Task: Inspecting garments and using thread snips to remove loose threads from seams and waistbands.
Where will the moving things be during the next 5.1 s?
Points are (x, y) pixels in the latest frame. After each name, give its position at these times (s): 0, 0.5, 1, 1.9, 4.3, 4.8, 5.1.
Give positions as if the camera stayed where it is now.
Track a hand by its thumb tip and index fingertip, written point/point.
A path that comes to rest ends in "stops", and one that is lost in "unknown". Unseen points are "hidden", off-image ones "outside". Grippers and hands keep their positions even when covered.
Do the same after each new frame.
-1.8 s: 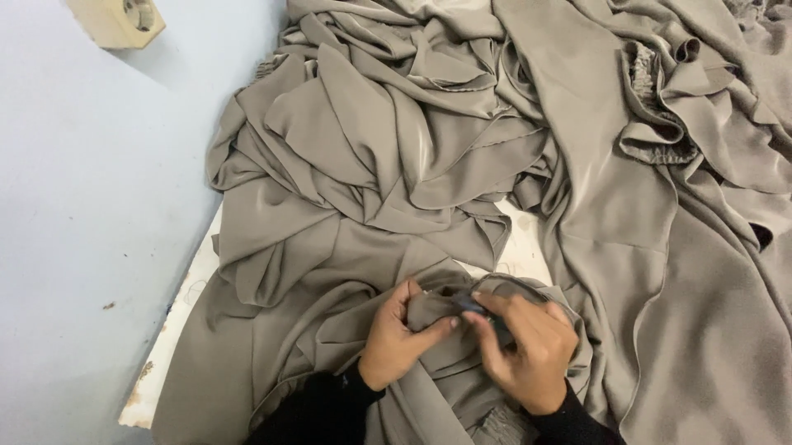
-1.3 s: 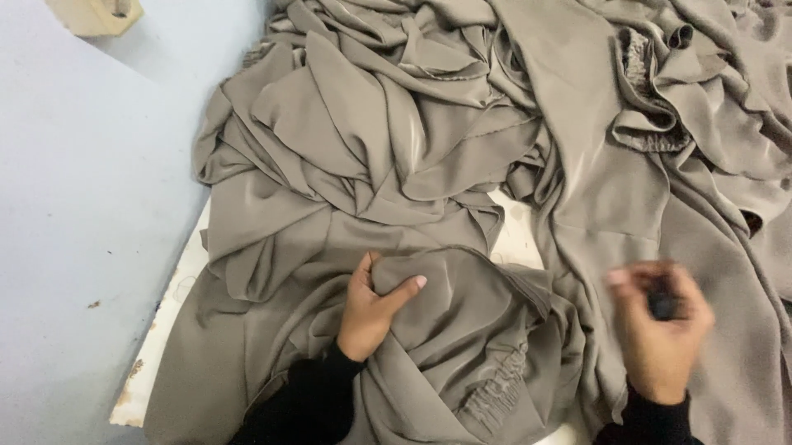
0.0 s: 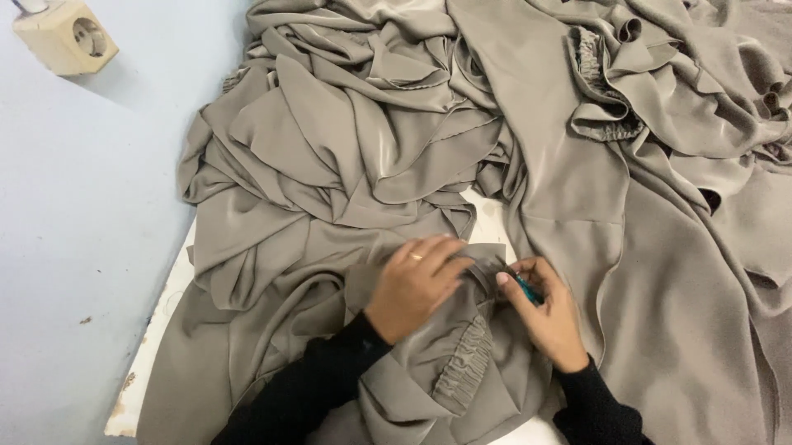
teal and black thread snips: (522, 286) (506, 294) (502, 295) (596, 341) hidden hidden (637, 405)
taupe trousers with elastic waistband: (445, 352) (449, 338) (447, 338) (436, 376) (423, 362) (426, 335) (412, 345)
left hand: (455, 281)/(470, 261) (473, 280)/(467, 287) (468, 283)/(468, 292) (374, 400)/(356, 358) (402, 214)/(401, 173) (378, 226)/(395, 222) unknown
right hand: (498, 276)/(508, 270) (491, 287)/(507, 291) (487, 285)/(499, 290) (563, 352)/(550, 334) unknown

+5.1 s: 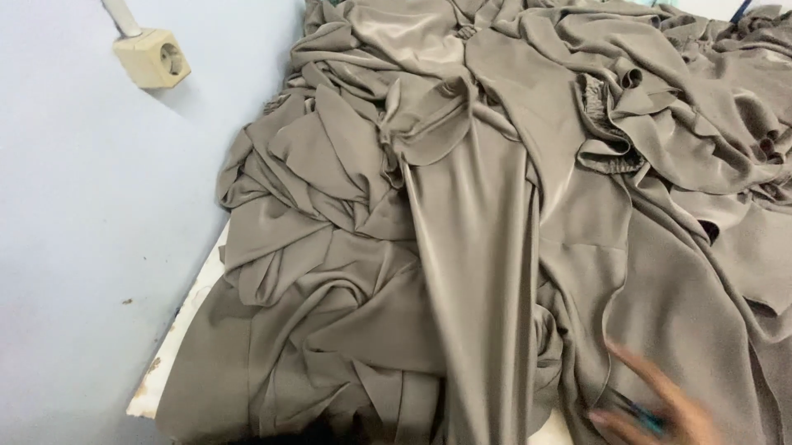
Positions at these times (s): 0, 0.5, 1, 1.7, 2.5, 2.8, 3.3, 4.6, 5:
teal and black thread snips: (641, 414) (568, 319) (635, 275) (482, 328) (520, 364) (492, 345) (481, 350) (481, 362) (492, 361)
taupe trousers with elastic waistband: (427, 340) (401, 351) (423, 345) (428, 345) (456, 330) stops
right hand: (595, 419)/(612, 348) (570, 332)/(547, 298) (606, 261)/(608, 262) (443, 324)/(425, 282) (481, 354)/(480, 356) (475, 351)/(484, 336) (467, 346)/(474, 342) (466, 363)/(481, 346) (471, 358)/(481, 346)

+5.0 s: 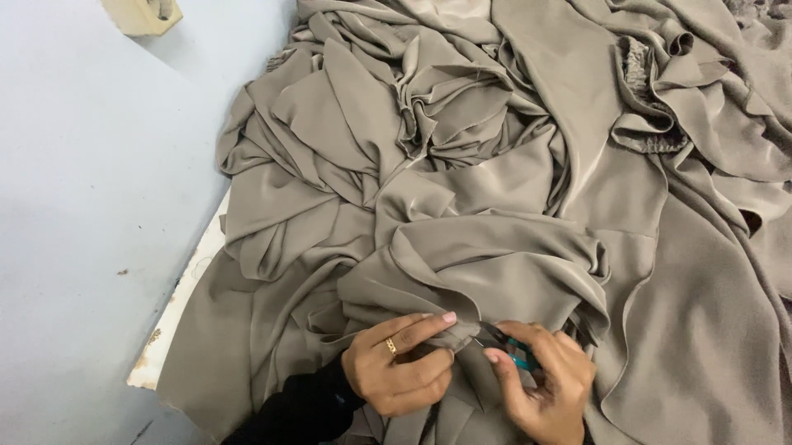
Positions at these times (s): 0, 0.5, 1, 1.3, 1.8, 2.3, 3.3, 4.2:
teal and black thread snips: (510, 350) (499, 346) (519, 329) (495, 346) (494, 339) (492, 351) (483, 351) (525, 353)
left hand: (447, 361)/(440, 368) (424, 347)/(431, 366) (454, 339)/(448, 280) (453, 337)/(450, 277) (443, 335)/(446, 271) (445, 341)/(447, 264) (447, 345)/(452, 274) (437, 351)/(445, 316)
right hand: (487, 346)/(498, 334) (475, 352)/(475, 322) (496, 341)/(512, 309) (489, 348)/(496, 330) (500, 344)/(505, 332) (494, 354)/(508, 335) (492, 357)/(498, 342) (524, 338)/(506, 343)

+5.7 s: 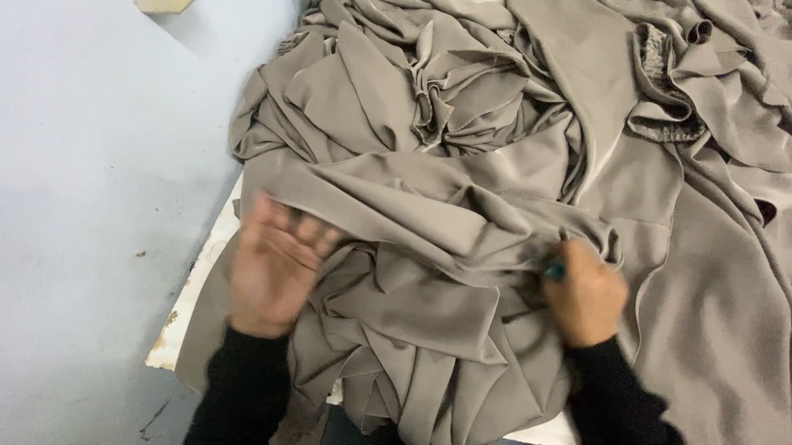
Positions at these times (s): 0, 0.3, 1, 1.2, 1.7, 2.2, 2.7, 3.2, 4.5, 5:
teal and black thread snips: (552, 268) (771, 225) (524, 295) (494, 314) (690, 332) (709, 339) (683, 313) (747, 339) hidden (522, 352)
taupe trousers with elastic waistband: (445, 297) (441, 255) (435, 294) (431, 302) (462, 301) (459, 305) (471, 306) (472, 313) (484, 324) (486, 319)
left hand: (258, 201)/(283, 186) (86, 193)/(104, 155) (272, 242)/(260, 212) (418, 271)/(465, 258) (469, 259)/(457, 237) (335, 287)/(320, 287) (447, 299)/(443, 306) (420, 325)/(413, 320) (371, 353)/(373, 356) (434, 366)/(460, 327)
right hand: (560, 270)/(571, 254) (735, 205)/(747, 174) (491, 291)/(503, 291) (484, 322)/(490, 312) (638, 324)/(632, 315) (670, 308)/(658, 298) (638, 300)/(650, 273) (678, 309)/(670, 302) unknown

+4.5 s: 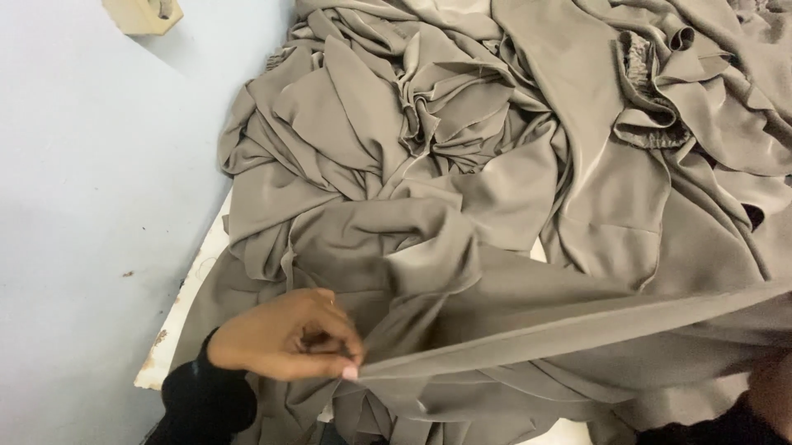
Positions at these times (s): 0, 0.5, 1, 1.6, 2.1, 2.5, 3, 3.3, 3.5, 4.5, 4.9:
teal and black thread snips: hidden (512, 366) (547, 375) (643, 344) (505, 342) (630, 307) (656, 275) (488, 323) (487, 323) (476, 318) (482, 273)
taupe trousers with elastic waistband: (470, 340) (475, 333) (475, 341) (465, 340) (478, 337) (463, 331) (461, 326) (466, 333) (471, 334) (442, 336) (438, 334)
left hand: (355, 373)/(359, 374) (423, 382)/(448, 341) (449, 405)/(433, 382) (379, 367)/(366, 367) (435, 335)/(441, 331) (304, 300)/(335, 268) (320, 276)/(281, 305) (342, 409)/(344, 418) (390, 354)/(408, 319) (417, 234)/(391, 203) (392, 253)/(415, 247)

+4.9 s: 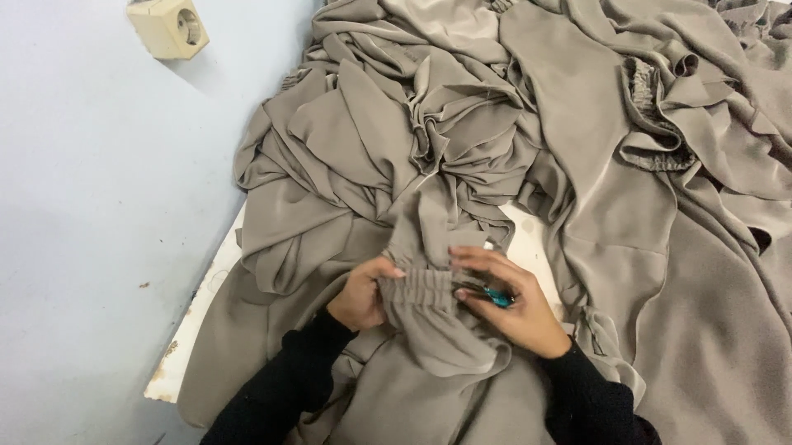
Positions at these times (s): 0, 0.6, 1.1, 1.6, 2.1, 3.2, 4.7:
teal and black thread snips: (490, 293) (525, 273) (544, 256) (489, 286) (478, 299) (512, 283) (474, 288)
left hand: (401, 270)/(423, 264) (428, 254)/(417, 198) (450, 275)/(441, 270) (451, 278)/(435, 266) (449, 290)/(436, 266) (428, 274)/(416, 252) (439, 295)/(427, 266)
right hand: (453, 297)/(452, 262) (491, 265)/(487, 261) (523, 244)/(525, 241) (475, 277)/(473, 276) (478, 292)/(466, 261) (472, 287)/(468, 264) (477, 294)/(473, 281)

